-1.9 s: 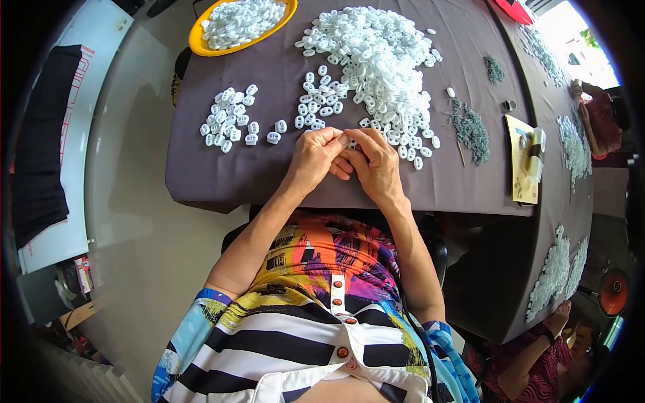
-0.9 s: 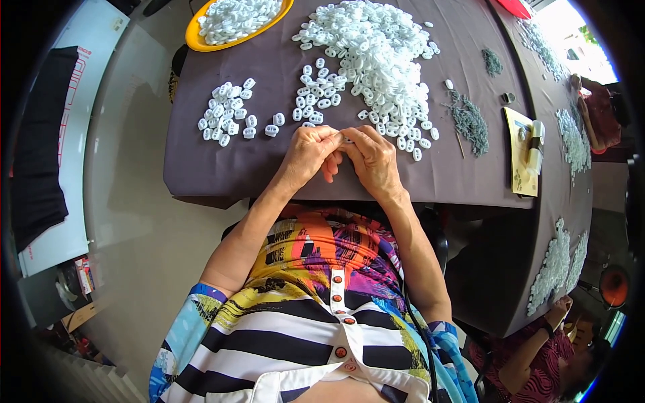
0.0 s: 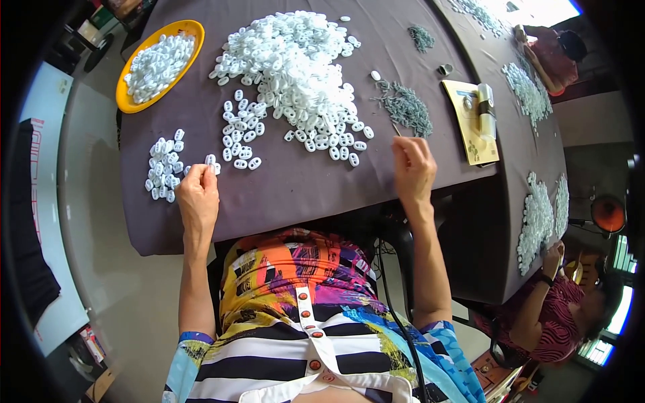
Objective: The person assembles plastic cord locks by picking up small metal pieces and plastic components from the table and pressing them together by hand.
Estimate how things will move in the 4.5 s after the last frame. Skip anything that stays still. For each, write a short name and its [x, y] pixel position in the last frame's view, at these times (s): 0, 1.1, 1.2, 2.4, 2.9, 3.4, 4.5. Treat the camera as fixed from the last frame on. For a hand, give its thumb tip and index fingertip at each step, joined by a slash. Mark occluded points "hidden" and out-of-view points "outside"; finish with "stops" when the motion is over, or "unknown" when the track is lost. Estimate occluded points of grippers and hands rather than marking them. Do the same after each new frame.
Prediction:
left hand: [213, 167]/[214, 173] [218, 162]/[215, 150] [215, 162]/[213, 149] [209, 157]/[208, 149] [206, 159]/[204, 150] [207, 159]/[205, 150] [289, 136]/[291, 134]
right hand: [398, 144]/[398, 139] [408, 134]/[408, 131] [408, 133]/[408, 131] [410, 134]/[410, 132] [409, 134]/[409, 133] [385, 102]/[387, 100] [315, 148]/[312, 143]

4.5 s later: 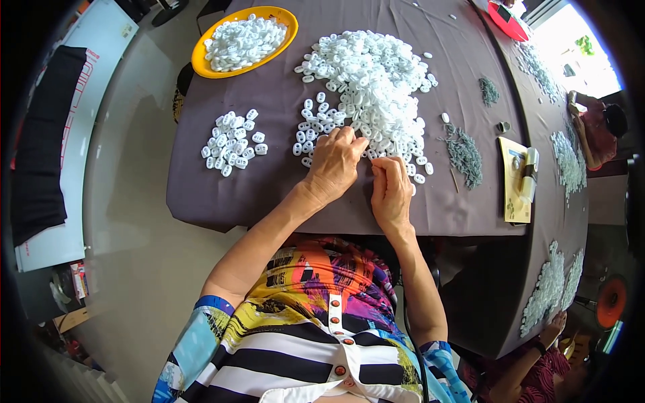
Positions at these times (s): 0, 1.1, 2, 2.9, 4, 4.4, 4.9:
small metal spring: hidden [366, 166] [354, 177] [308, 168] [348, 163] [345, 163] hidden
left hand: [356, 150]/[359, 149] [360, 166]/[360, 165] [353, 172]/[355, 173] [304, 164]/[308, 165] [344, 157]/[346, 162] stops
right hand: [379, 168]/[378, 163] [375, 170]/[372, 167] [363, 175]/[358, 171] [344, 168]/[342, 158] [360, 158]/[359, 148] [350, 163]/[350, 155] [351, 170]/[350, 153]

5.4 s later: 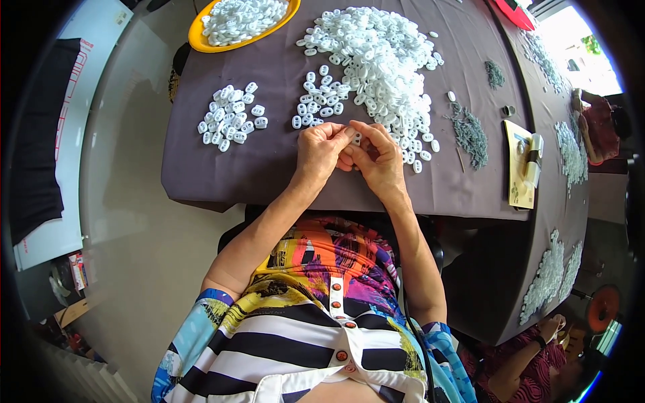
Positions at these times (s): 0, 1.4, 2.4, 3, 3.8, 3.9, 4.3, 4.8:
white plastic cord lock: [356, 139] [350, 142] [283, 139] [278, 136] [272, 131] stops
left hand: [352, 126]/[355, 135] [343, 133]/[351, 144] [280, 133]/[279, 147] [292, 129]/[287, 126] [345, 96]/[343, 92] stops
right hand: [353, 148]/[352, 125] [348, 149]/[348, 136] [444, 117]/[443, 115] [455, 114]/[457, 113] [366, 152]/[366, 149] stops

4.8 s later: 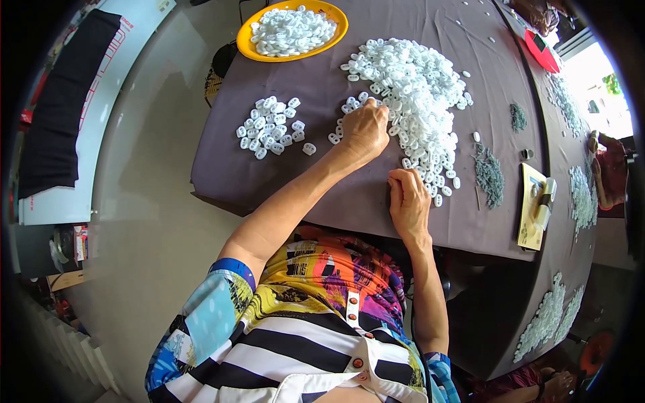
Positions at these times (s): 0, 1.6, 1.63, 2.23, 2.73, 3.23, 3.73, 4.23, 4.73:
left hand: [382, 125]/[380, 122] [372, 170]/[375, 168] [372, 170]/[375, 169] [374, 169]/[376, 169] [375, 174]/[377, 171] [375, 171]/[378, 169] [374, 171]/[376, 171] [366, 167]/[367, 163] [371, 163]/[371, 159]
right hand: [395, 179]/[395, 175] [382, 175]/[382, 169] [382, 175]/[382, 170] [382, 174]/[382, 169] [381, 179]/[383, 174] [383, 178]/[383, 165] [381, 177]/[376, 175] [377, 138]/[382, 134] [392, 157]/[391, 152]

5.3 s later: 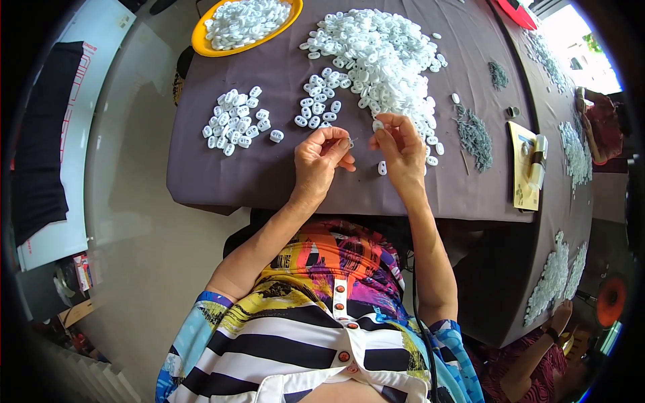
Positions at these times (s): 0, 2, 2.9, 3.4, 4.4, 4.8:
white plastic cord lock: [378, 127] [353, 138] [353, 134] [359, 136] [354, 145] [354, 146]
right hand: [378, 130]/[376, 120] [359, 142]/[357, 131] [358, 140]/[358, 130] [356, 148]/[359, 127] [351, 154]/[353, 134] [352, 155]/[353, 135]

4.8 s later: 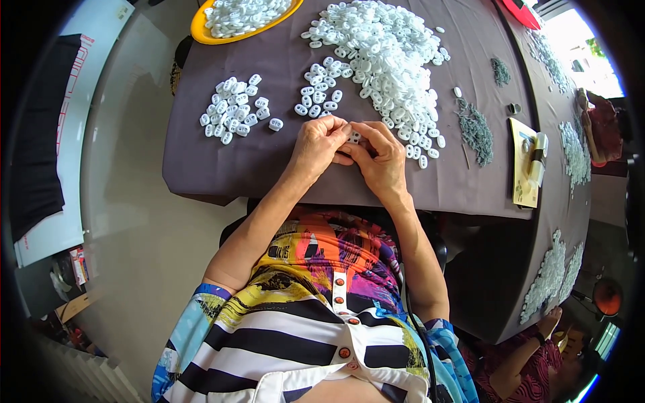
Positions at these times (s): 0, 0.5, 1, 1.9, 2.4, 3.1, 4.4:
white plastic cord lock: [355, 137] [354, 137] [352, 137] [343, 140] [282, 134] hidden [279, 119]
left hand: [350, 123]/[355, 129] [349, 126]/[352, 133] [346, 128]/[354, 139] [336, 132]/[342, 141] [277, 129]/[280, 140] [304, 125]/[303, 123] [349, 129]/[344, 125]
right hand: [352, 145]/[354, 126] [353, 143]/[353, 127] [352, 144]/[349, 126] [354, 149]/[353, 131] [456, 112]/[456, 109] [445, 132]/[442, 130] [377, 156]/[375, 150]

